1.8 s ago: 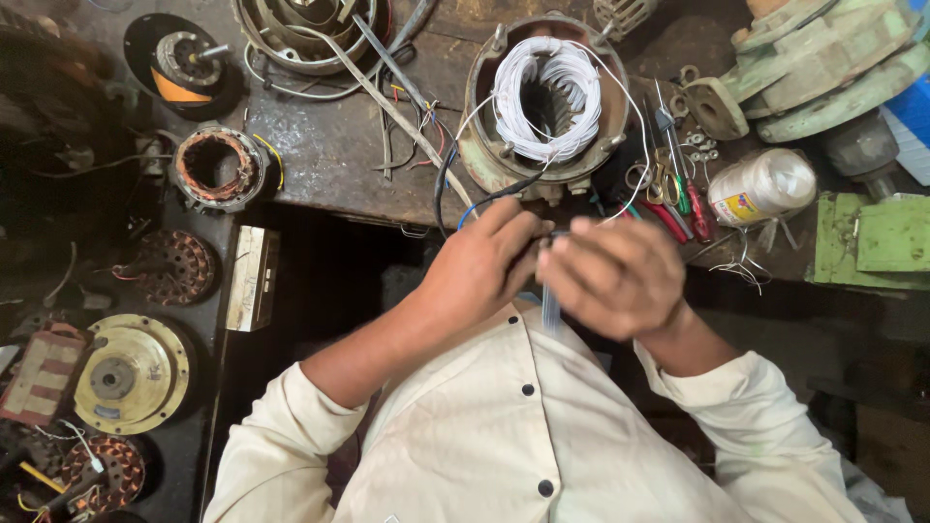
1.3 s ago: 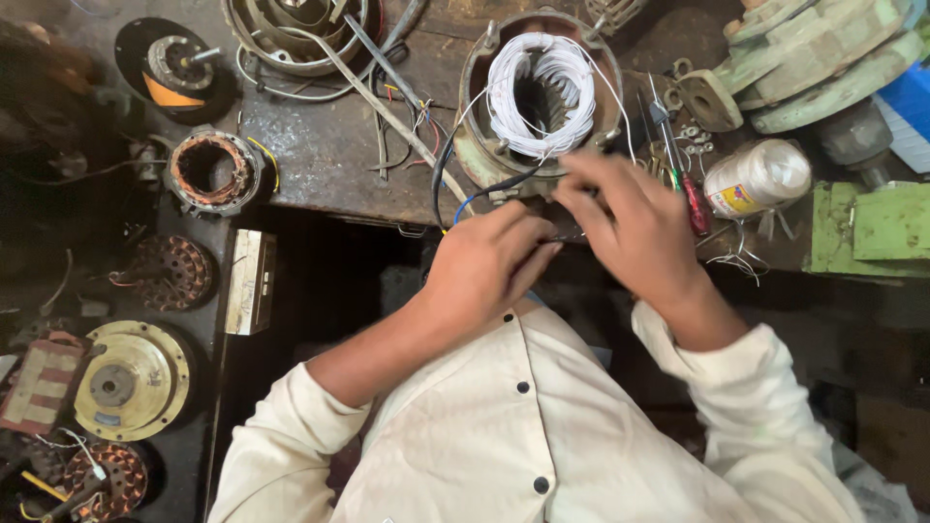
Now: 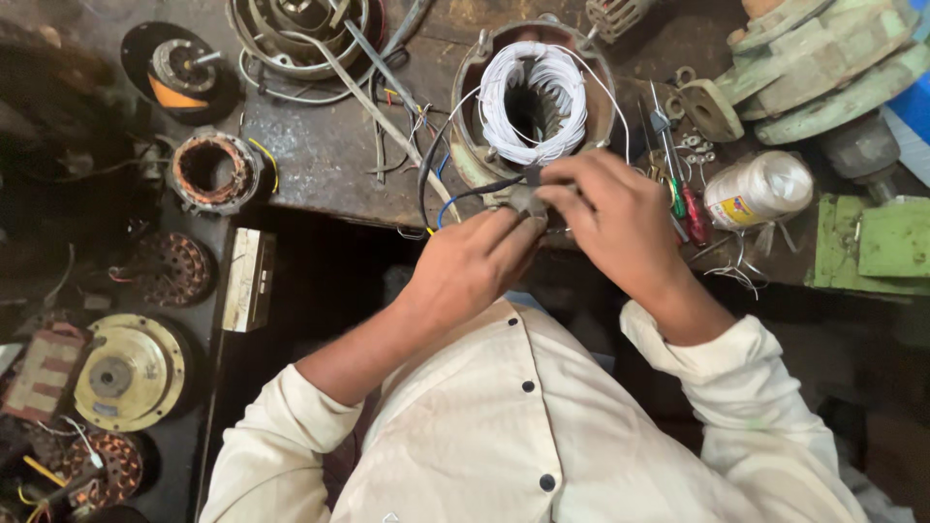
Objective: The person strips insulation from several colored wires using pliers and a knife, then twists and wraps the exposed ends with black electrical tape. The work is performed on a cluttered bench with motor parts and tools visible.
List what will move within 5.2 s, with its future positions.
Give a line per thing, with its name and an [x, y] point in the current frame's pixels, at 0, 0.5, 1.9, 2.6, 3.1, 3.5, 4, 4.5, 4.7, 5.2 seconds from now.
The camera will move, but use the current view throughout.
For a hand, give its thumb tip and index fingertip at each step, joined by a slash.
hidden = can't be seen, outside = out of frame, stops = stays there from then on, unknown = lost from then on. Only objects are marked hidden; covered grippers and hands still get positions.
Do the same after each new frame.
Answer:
black electrical tape strip: [533, 186] [530, 253] [533, 222] [529, 244] [520, 197] [512, 242] [527, 210] [526, 251] [529, 248] [510, 200]
spliced white and red motor lead wire: [628, 150] [611, 203] [614, 170] [607, 195] [603, 151] [584, 193] [601, 147] [591, 189] [594, 198] [589, 144]
left hand: [531, 251]/[538, 223] [525, 248]/[520, 232] [518, 263]/[526, 230] [526, 238]/[529, 220] [516, 257]/[525, 222] [510, 254]/[511, 240] [516, 260]/[522, 219] [524, 253]/[526, 230] [520, 248]/[519, 227] [520, 251]/[522, 221]
right hand: [553, 198]/[558, 181] [547, 238]/[537, 238] [536, 203]/[541, 192] [541, 237]/[534, 246] [527, 188]/[526, 177] [530, 251]/[522, 250] [532, 192]/[533, 182] [546, 248]/[533, 238] [539, 240]/[535, 249] [518, 191]/[521, 179]

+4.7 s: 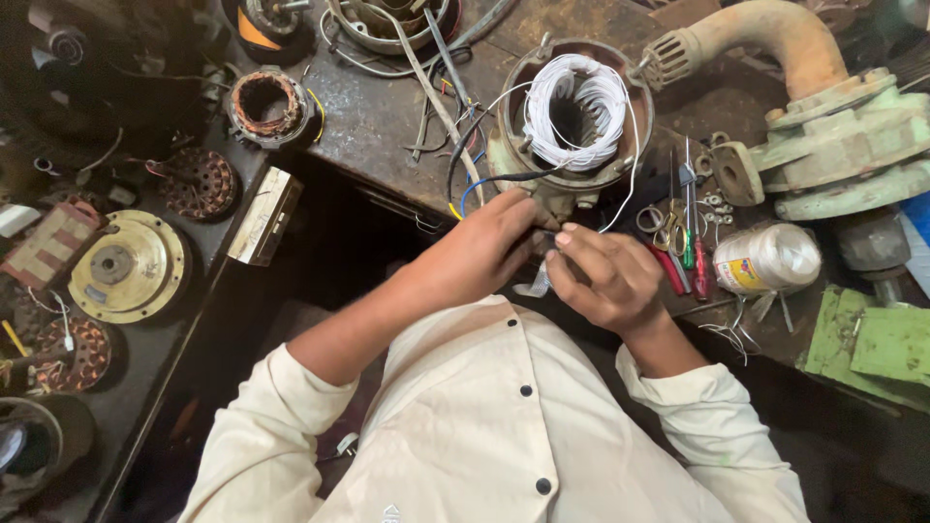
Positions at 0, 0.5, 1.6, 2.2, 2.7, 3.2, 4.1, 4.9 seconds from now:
black electrical tape strip: [545, 250] [535, 200] [530, 217] [548, 218] [538, 255] [542, 214] [542, 247] [531, 248]
spliced white and red motor lead wire: [618, 215] [624, 161] [625, 173] [626, 157] [610, 208] [627, 176] [611, 211] [608, 202]
right hand: [556, 245]/[550, 252] [545, 193]/[550, 181] [547, 218]/[547, 187] [559, 189]/[562, 161] [553, 249]/[547, 259] [548, 215]/[551, 208] [553, 248]/[554, 252] [555, 247]/[547, 240]

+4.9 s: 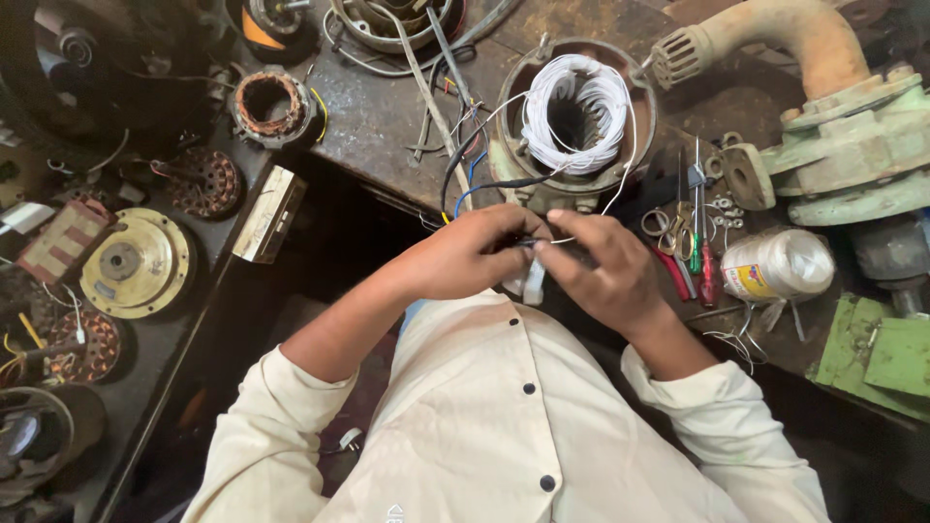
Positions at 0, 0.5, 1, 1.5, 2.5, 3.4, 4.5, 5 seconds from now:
black electrical tape strip: [532, 251] [542, 255] [532, 233] [527, 212] [542, 211] [536, 212] [540, 225] [539, 217]
spliced white and red motor lead wire: [610, 205] [600, 220] [599, 199] [636, 159] [624, 160] [615, 165] [602, 177] [613, 163]
left hand: [531, 256]/[540, 240] [525, 251]/[536, 233] [521, 243]/[531, 224] [522, 259]/[532, 224] [528, 253]/[540, 216] [527, 249]/[541, 219] [532, 234]/[532, 225] [530, 249]/[541, 215]
right hand: [556, 251]/[548, 243] [543, 290]/[556, 296] [550, 246]/[544, 248] [539, 204]/[545, 201] [544, 199]/[555, 188] [545, 205]/[549, 194] [556, 231]/[555, 223] [549, 203]/[554, 192]

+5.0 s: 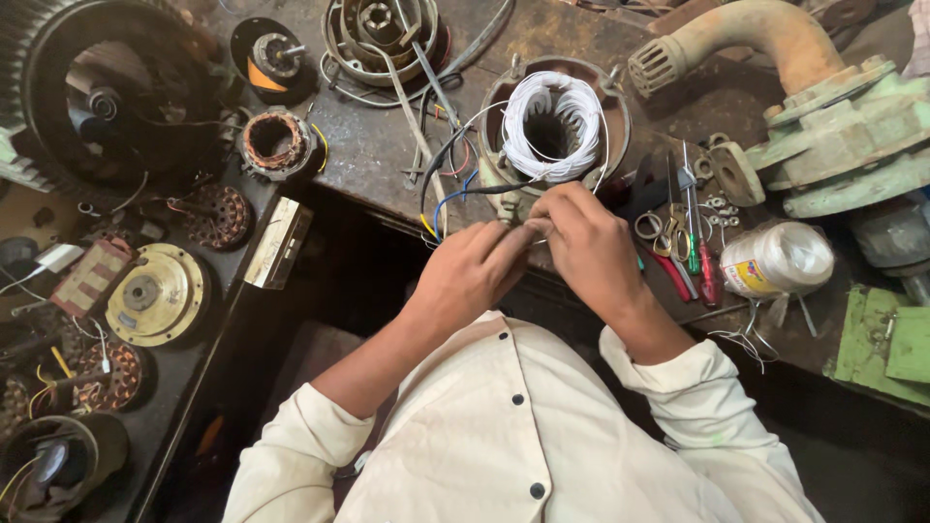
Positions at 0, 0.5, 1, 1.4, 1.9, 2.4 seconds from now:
black electrical tape strip: [530, 232] [538, 243] [531, 242] [526, 240] [528, 254] [555, 276]
spliced white and red motor lead wire: [600, 180] [584, 215] [561, 200] [595, 204] [615, 212] [607, 257]
left hand: [523, 263]/[532, 230] [534, 244]/[531, 233] [524, 225]/[516, 223] [505, 249]/[511, 216] [493, 263]/[492, 245] [399, 223]/[397, 206]
right hand: [539, 219]/[543, 209] [540, 249]/[540, 234] [561, 333]/[571, 344] [549, 247]/[545, 231] [561, 260]/[569, 233] [682, 282]/[719, 255]

